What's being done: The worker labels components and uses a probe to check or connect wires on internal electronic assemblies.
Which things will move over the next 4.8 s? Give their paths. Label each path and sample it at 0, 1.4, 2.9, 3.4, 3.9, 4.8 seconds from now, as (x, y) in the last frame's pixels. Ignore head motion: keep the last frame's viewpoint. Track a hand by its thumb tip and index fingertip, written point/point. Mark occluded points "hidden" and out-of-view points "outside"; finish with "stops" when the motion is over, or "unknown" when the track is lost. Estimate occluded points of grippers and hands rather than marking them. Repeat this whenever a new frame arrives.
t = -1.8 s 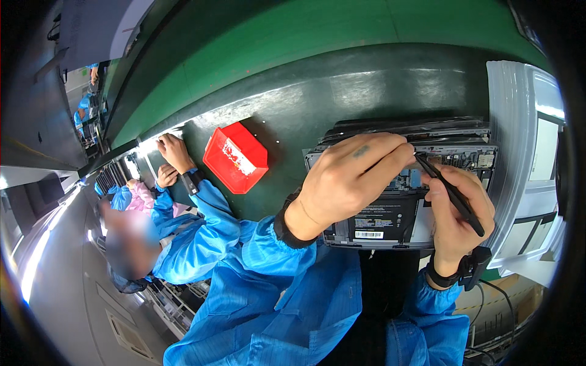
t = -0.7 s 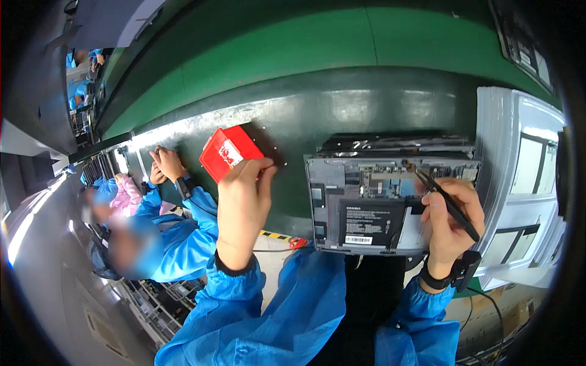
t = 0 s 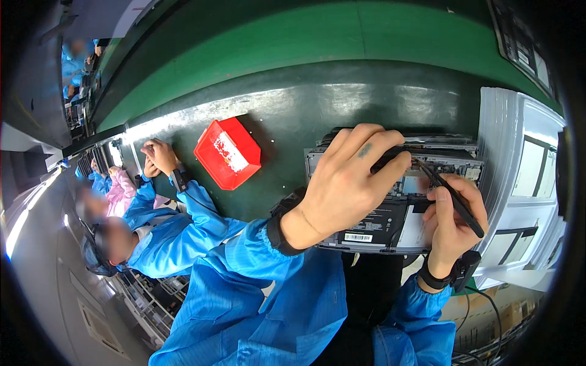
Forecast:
left hand: (392, 171)/(403, 157) (400, 171)/(404, 160) (382, 193)/(405, 162) (378, 191)/(401, 164) stops

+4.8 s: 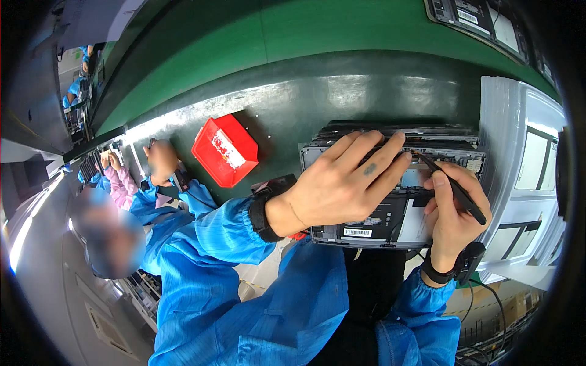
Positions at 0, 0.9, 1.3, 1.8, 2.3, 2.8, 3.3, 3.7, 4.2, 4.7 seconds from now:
black tweezers: (453, 188) (445, 193) (444, 190) (453, 192) (472, 227) (478, 209) (451, 181) (431, 183) (430, 180) (441, 181)
open tablet chassis with battery: (392, 197) (392, 197) (392, 197) (392, 197) (390, 203) (249, 15) (260, 15) stops
left hand: (377, 181)/(400, 156) (377, 186)/(397, 157) (381, 186)/(398, 157) (352, 177)/(364, 143) (293, 210)/(283, 180) (183, 43)/(183, 39) (401, 153)/(406, 132) (382, 154)/(387, 141) (383, 156)/(386, 141) (392, 153)/(394, 139)
right hand: (437, 176)/(443, 165) (427, 180)/(437, 170) (426, 177)/(435, 167) (436, 184)/(446, 174) (457, 230)/(465, 212) (468, 211)/(479, 196) (435, 171)/(443, 162) (414, 171)/(426, 160) (413, 168)/(424, 159) (424, 174)/(434, 162)

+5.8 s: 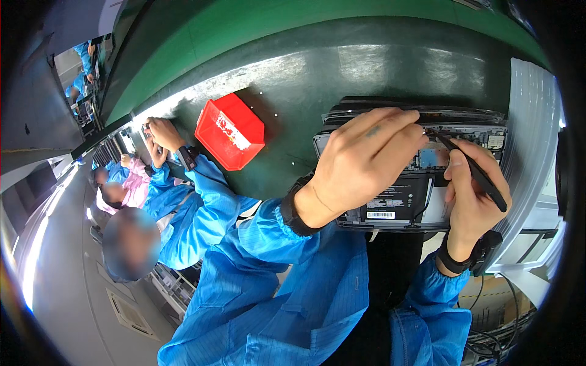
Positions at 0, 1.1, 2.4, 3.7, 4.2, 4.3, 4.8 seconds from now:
black tweezers: (473, 171) (471, 171) (472, 172) (499, 207) (508, 233) (535, 205) hidden
open tablet chassis with battery: (409, 178) (409, 178) (409, 178) (413, 177) (405, 185) (347, 136) outside
left hand: (414, 143)/(417, 129) (403, 158)/(423, 136) (399, 165)/(419, 135) (328, 166)/(314, 135) (296, 181)/(305, 175) (238, 151)/(255, 152) (187, 7)/(196, 5)
right hand: (454, 155)/(460, 141) (454, 156)/(461, 141) (451, 153)/(460, 142) (481, 182)/(493, 173) (500, 216)/(505, 208) (551, 196)/(539, 189) outside

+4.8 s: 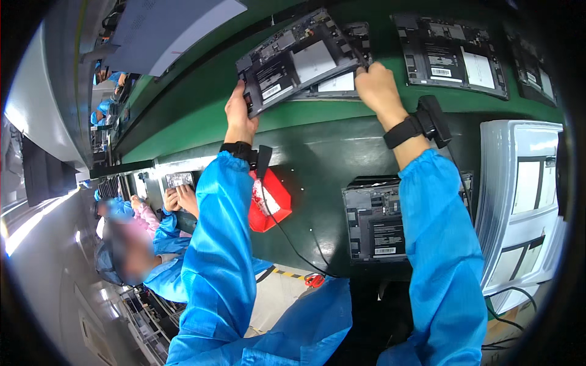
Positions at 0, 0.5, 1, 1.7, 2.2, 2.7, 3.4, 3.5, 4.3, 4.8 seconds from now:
black tweezers: hidden hidden hidden (479, 330) (479, 248) (465, 234) (451, 233) (451, 233) (448, 225) (449, 228)
open tablet chassis with battery: (298, 62) (270, 59) (297, 71) stops
open tablet chassis with battery: (339, 73) (410, 118) (416, 219) (416, 255) hidden hidden hidden hidden hidden hidden
open tablet chassis with battery: (451, 56) (451, 56) (458, 61) (433, 170) (413, 220) (406, 237) stops
left hand: (239, 82)/(245, 82) (226, 85)/(234, 85) (380, 51)/(359, 49) (361, 190)/(348, 171) (419, 205)/(410, 146) (421, 216)/(427, 199) (412, 210)/(418, 202) (412, 208)/(418, 200) (410, 204)/(413, 194) (411, 208)/(414, 197)
right hand: (359, 66)/(368, 73) (476, 157)/(473, 135) (463, 249)/(470, 229) (465, 361)/(473, 325) (464, 245)/(475, 235) (447, 231)/(458, 216) (438, 228)/(447, 216) (437, 227)/(446, 216) (435, 219)/(442, 207) (434, 222)/(440, 211)

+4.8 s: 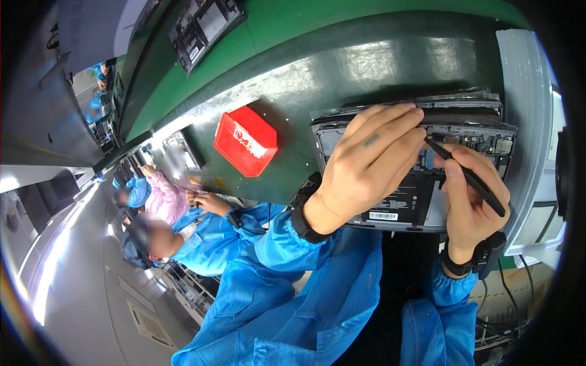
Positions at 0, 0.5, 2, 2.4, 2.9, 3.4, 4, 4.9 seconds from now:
black tweezers: (467, 176) (476, 182) (488, 172) (489, 170) (485, 169) (484, 167) (484, 168) (469, 178)
left hand: (414, 143)/(416, 130) (375, 128)/(379, 123) (419, 143)/(425, 127) (415, 142)/(421, 128) (419, 143)/(422, 129) (419, 140)/(420, 126) (411, 154)/(431, 132) (401, 164)/(420, 140)
right hand: (447, 165)/(455, 150) (456, 178)/(470, 160) (477, 163)/(482, 150) (475, 159)/(480, 146) (468, 159)/(475, 146) (468, 157)/(475, 143) (469, 155)/(476, 140) (451, 166)/(462, 152)

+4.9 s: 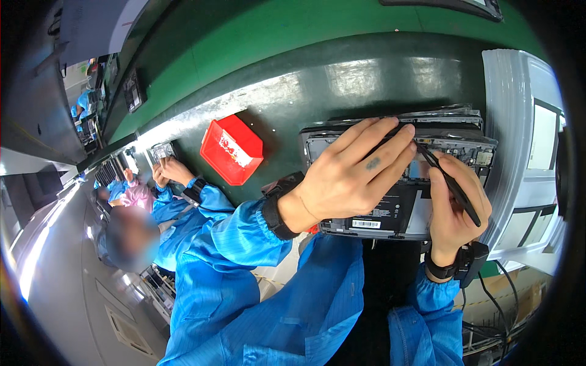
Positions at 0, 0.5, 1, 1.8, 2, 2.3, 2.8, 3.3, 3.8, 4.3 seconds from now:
black tweezers: (451, 183) (488, 213) (485, 226) (496, 202) (498, 202) (499, 204) (479, 253) (474, 189) (441, 168) (442, 167)
open tablet chassis with battery: (398, 185) (402, 188) (379, 187) (223, 11) stops
open tablet chassis with battery: (444, 6) (444, 6) (444, 6) (444, 6) outside outside (380, 176) (387, 179) stops
left hand: (386, 172)/(404, 149) (314, 167)/(308, 141) (273, 185)/(282, 187) (366, 15)/outside (356, 10)/outside outside (318, 218)/(312, 197) (401, 140)/(401, 117) (377, 138)/(381, 121) (378, 140)/(380, 124)
right hand: (433, 173)/(443, 159) (472, 198)/(483, 188) (464, 236)/(475, 215) (485, 203)/(491, 185) (488, 203)/(493, 187) (492, 209)/(496, 190) (444, 255)/(464, 236) (448, 178)/(458, 160) (422, 160)/(433, 145) (421, 158)/(432, 141)

